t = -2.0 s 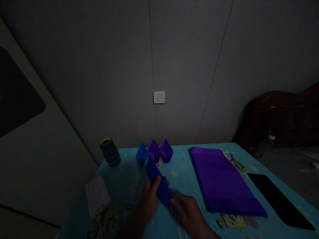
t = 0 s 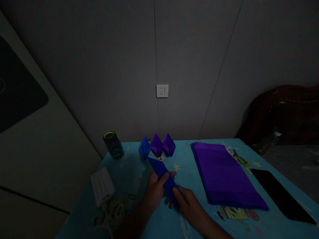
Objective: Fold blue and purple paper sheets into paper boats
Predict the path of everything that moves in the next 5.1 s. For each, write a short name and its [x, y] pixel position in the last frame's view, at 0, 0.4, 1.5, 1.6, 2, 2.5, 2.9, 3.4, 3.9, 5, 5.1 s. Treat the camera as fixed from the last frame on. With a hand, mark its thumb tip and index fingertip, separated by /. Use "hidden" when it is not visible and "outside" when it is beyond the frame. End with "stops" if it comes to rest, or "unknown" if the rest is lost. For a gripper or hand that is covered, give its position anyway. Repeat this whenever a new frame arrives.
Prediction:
dark blue paper boat: [165, 181] [165, 183] [182, 192] [181, 191] [176, 191] [173, 186] [167, 174] [187, 149] [182, 145] [185, 147] [185, 147]
left hand: [168, 172]/[169, 173] [164, 170]/[164, 172] [178, 183]/[176, 172] [179, 184]/[178, 173] [175, 184]/[176, 174] [170, 179]/[170, 171] [166, 174]/[165, 168] [173, 174]/[172, 170] [176, 177]/[177, 180] stops
right hand: [173, 187]/[168, 198] [172, 191]/[167, 204] [184, 181]/[178, 181] [184, 181]/[178, 180] [177, 186]/[179, 169] [179, 190]/[178, 174] [172, 205]/[172, 198] [191, 163]/[188, 166] [186, 158]/[184, 155] [228, 206]/[220, 200] [231, 205]/[221, 199]

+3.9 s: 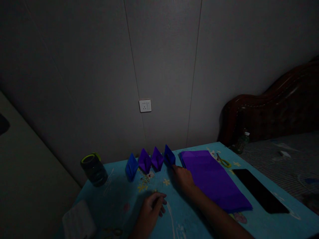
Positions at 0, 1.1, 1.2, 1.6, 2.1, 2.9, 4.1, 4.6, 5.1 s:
purple paper sheet: [213, 180] [212, 180] [212, 180] [201, 187] [184, 199] [177, 205] [183, 200] [175, 195] [181, 202]
left hand: [164, 195]/[166, 197] [165, 196]/[168, 199] [165, 196]/[168, 199] [163, 197]/[170, 200] [171, 218]/[173, 199] [166, 215]/[171, 205] [164, 201]/[160, 181] [154, 188]/[153, 182] [151, 188]/[154, 181]
right hand: [174, 170]/[172, 167] [219, 214]/[211, 210] [221, 213]/[212, 209] unknown

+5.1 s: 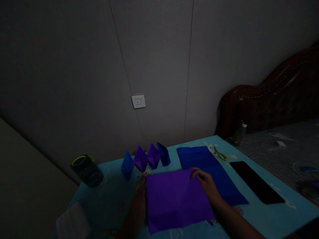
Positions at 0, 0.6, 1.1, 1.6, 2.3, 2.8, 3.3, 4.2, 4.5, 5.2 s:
purple paper sheet: [177, 199] [173, 193] [172, 199] [167, 203] [166, 203] [168, 203] [169, 202] [166, 199] [167, 190] [169, 183]
left hand: [146, 187]/[149, 179] [151, 191]/[153, 183] [160, 203]/[163, 192] [160, 205]/[169, 198] [161, 217]/[167, 206] [157, 203]/[163, 190] [159, 203]/[158, 183] [160, 197]/[161, 191] [153, 190]/[149, 181] [155, 191]/[153, 180]
right hand: [192, 175]/[193, 181] [187, 177]/[182, 173] [182, 189]/[177, 181] [177, 214]/[169, 202] [176, 207]/[168, 206] [176, 196]/[172, 190] [178, 196]/[174, 187] [182, 184]/[179, 186] [185, 178]/[184, 185] [187, 176]/[188, 174]

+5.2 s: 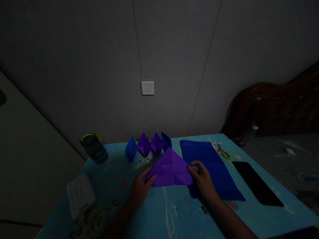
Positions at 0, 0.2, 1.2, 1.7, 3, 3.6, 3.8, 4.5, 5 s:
purple paper sheet: [170, 171] [170, 170] [170, 177] [170, 168] [165, 163] [165, 166] [162, 167] [165, 165] [161, 177]
left hand: [156, 175]/[155, 166] [155, 174]/[156, 166] [149, 172]/[152, 166] [152, 172]/[154, 169] [147, 169]/[146, 169] [155, 178]/[157, 172] [163, 185]/[167, 177] [153, 173]/[151, 162] [154, 172]/[153, 168]
right hand: [189, 166]/[190, 165] [187, 168]/[187, 165] [186, 173]/[185, 172] [187, 173]/[185, 170] [182, 174]/[180, 166] [177, 176]/[173, 167] [170, 181]/[164, 171] [173, 175]/[167, 171] [172, 186]/[174, 165]

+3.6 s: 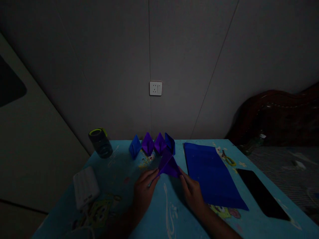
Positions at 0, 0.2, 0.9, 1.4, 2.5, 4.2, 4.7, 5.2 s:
purple paper sheet: [168, 166] [166, 166] [168, 165] [164, 177] [169, 184] [167, 175] [166, 172] [165, 169]
left hand: [158, 177]/[160, 171] [165, 184]/[170, 177] [156, 172]/[155, 161] [157, 171]/[156, 167] [158, 177]/[161, 176] [156, 171]/[154, 162] unknown
right hand: [180, 178]/[175, 168] [172, 182]/[166, 172] [176, 176]/[169, 172] [174, 186]/[177, 166] [179, 180]/[176, 182] [176, 176]/[171, 173] stops

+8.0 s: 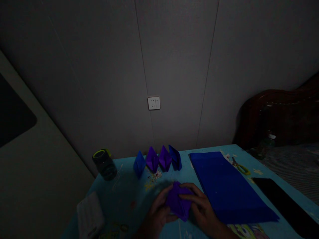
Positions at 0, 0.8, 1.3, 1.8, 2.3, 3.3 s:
purple paper sheet: [179, 200] [174, 204] [174, 207] [177, 214] [172, 192] [170, 208]
left hand: [169, 204]/[172, 187] [173, 202]/[171, 193] [172, 203]/[169, 195] [169, 200]/[166, 193] [151, 189]/[158, 187] [176, 212]/[179, 203]
right hand: [190, 202]/[179, 198] [178, 210]/[173, 189] [174, 208]/[172, 202] [179, 205]/[181, 204] [190, 188]/[191, 187] [180, 206]/[179, 202]

